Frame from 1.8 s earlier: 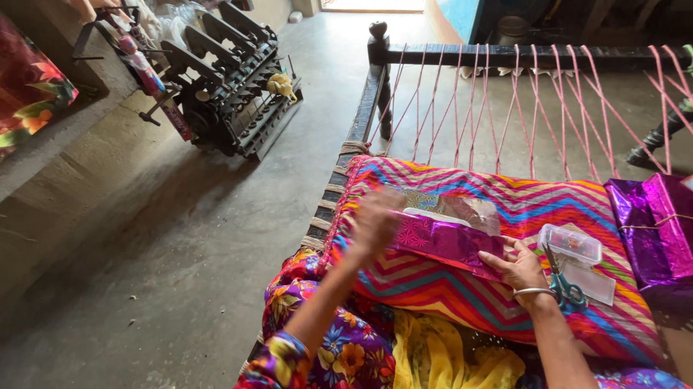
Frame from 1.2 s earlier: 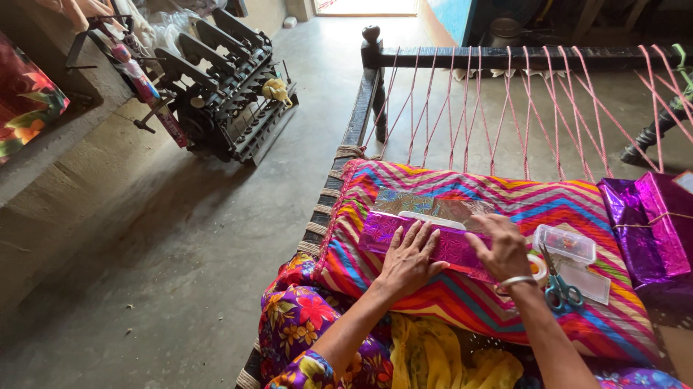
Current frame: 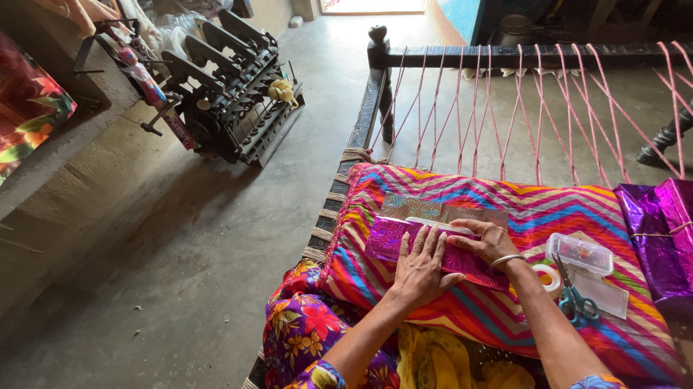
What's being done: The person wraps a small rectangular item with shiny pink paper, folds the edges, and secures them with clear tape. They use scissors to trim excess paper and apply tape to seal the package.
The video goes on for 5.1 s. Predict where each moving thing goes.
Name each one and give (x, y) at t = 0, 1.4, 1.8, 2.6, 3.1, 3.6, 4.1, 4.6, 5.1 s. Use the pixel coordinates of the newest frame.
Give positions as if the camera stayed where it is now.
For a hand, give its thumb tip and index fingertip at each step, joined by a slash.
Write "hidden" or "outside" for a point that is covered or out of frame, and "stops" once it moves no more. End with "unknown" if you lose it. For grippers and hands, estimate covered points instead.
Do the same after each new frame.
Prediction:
left hand: (464, 277)/(440, 232) (450, 269)/(425, 230) (438, 225)/(438, 210) (443, 232)/(448, 224) (443, 231)/(448, 225) (445, 230)/(448, 225) (444, 233)/(447, 226) (436, 227)/(436, 228) (422, 222)/(422, 224)
right hand: (451, 241)/(455, 225) (451, 245)/(453, 228) (450, 245)/(452, 226) (470, 212)/(457, 220) (466, 213)/(460, 224) (465, 216)/(460, 223) (456, 244)/(450, 227) stops

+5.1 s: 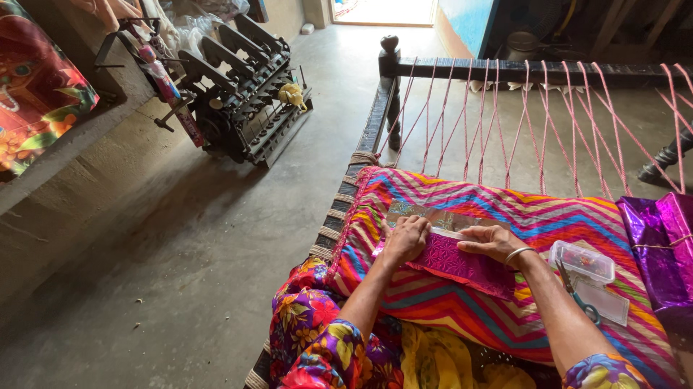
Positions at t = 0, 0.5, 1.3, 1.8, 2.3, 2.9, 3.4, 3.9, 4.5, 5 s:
roll of clear tape: (548, 282) (548, 282) (548, 282) (548, 282) (548, 282) (548, 282) (548, 282) (548, 282) (548, 282) (536, 246)
left hand: (429, 224)/(428, 226) (426, 224)/(430, 223) (426, 221)/(424, 228) (426, 221)/(424, 225) (425, 220)/(425, 223) (398, 225)/(391, 212) (389, 198)/(387, 193) (456, 203)/(462, 193) (455, 205)/(466, 198) (456, 206)/(469, 205)
right hand: (461, 247)/(455, 237) (460, 248)/(456, 238) (460, 247)/(456, 236) (461, 247)/(456, 237) (461, 246)/(455, 236) (461, 247)/(457, 237) (462, 247)/(459, 236) (460, 245)/(453, 238) (508, 235)/(508, 224) (532, 258)/(538, 239)

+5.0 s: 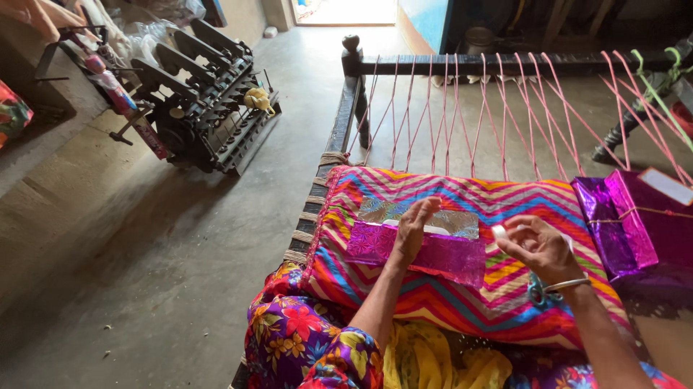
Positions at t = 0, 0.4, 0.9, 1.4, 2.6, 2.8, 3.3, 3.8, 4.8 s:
roll of clear tape: (502, 234) (446, 218) (444, 215) (445, 214) (446, 210) (445, 207) (445, 206) (444, 209) (446, 211)
left hand: (426, 202)/(439, 199) (433, 207)/(444, 205) (435, 210)/(441, 214) (433, 209)/(444, 211) (441, 219)/(448, 218) (444, 216)/(448, 213) (447, 219)/(449, 214) stops
right hand: (500, 246)/(505, 228) (458, 227)/(455, 204) (443, 222)/(444, 202) (457, 214)/(453, 204) (459, 210)/(455, 195) (455, 213)/(455, 195) (454, 210)/(455, 198) (452, 212)/(456, 203) (458, 208)/(457, 203)

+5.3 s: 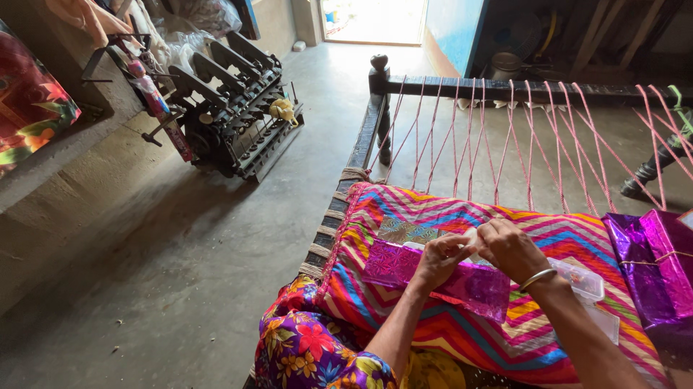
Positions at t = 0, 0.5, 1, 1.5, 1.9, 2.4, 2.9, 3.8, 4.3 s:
left hand: (474, 250)/(472, 243) (475, 250)/(471, 241) (472, 244)/(474, 242) (469, 242)/(475, 238) (471, 244)/(473, 235) (471, 242)/(471, 232) (464, 241)/(464, 234) stops
right hand: (479, 246)/(484, 234) (483, 235)/(484, 228) (486, 226)/(486, 227) (490, 224)/(492, 230) (505, 212)/(509, 209) (509, 209)/(513, 209) (509, 216)/(514, 203) (468, 236)/(471, 226) (486, 231)/(487, 222)

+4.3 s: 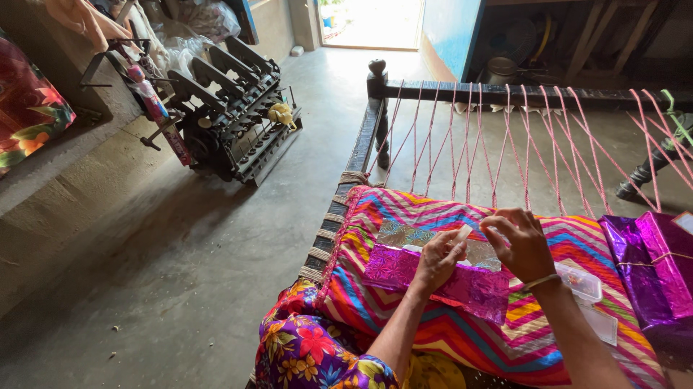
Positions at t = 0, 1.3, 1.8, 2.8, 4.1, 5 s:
left hand: (464, 242)/(462, 231) (456, 236)/(460, 240) (458, 239)/(461, 241) (468, 241)/(470, 231) (461, 248)/(473, 242) (460, 242)/(473, 244)
right hand: (485, 233)/(486, 224) (484, 231)/(483, 231) (485, 229)/(483, 230) (503, 209)/(503, 211) (473, 250)/(477, 247) (472, 266)/(471, 258)

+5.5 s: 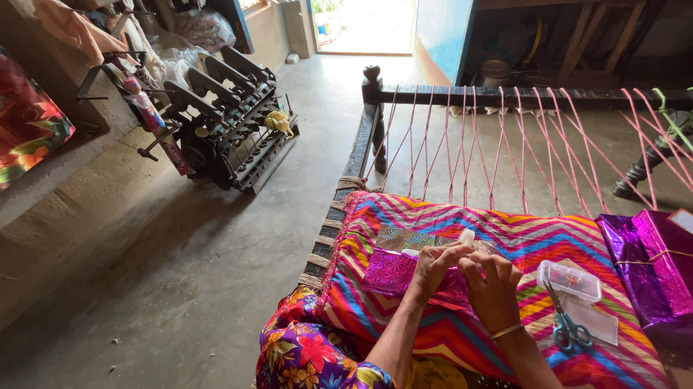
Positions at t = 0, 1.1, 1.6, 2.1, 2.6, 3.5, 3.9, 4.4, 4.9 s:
roll of clear tape: (466, 238) (469, 241) (470, 244) (471, 244) (470, 245) (472, 248) stops
teal-handled scissors: (564, 321) (562, 330) (561, 327) (547, 314) (500, 272) (501, 261) (500, 264) stops
left hand: (457, 247)/(468, 246) (459, 250)/(468, 250) (460, 252)/(469, 253) (459, 252)/(467, 255) (459, 251)/(467, 259) stops
right hand: (465, 272)/(462, 262) (564, 345)/(574, 323) (566, 345)/(575, 312) (539, 325)/(558, 303) (507, 298)/(516, 270) (505, 284)/(513, 249) (501, 285)/(512, 277) stops

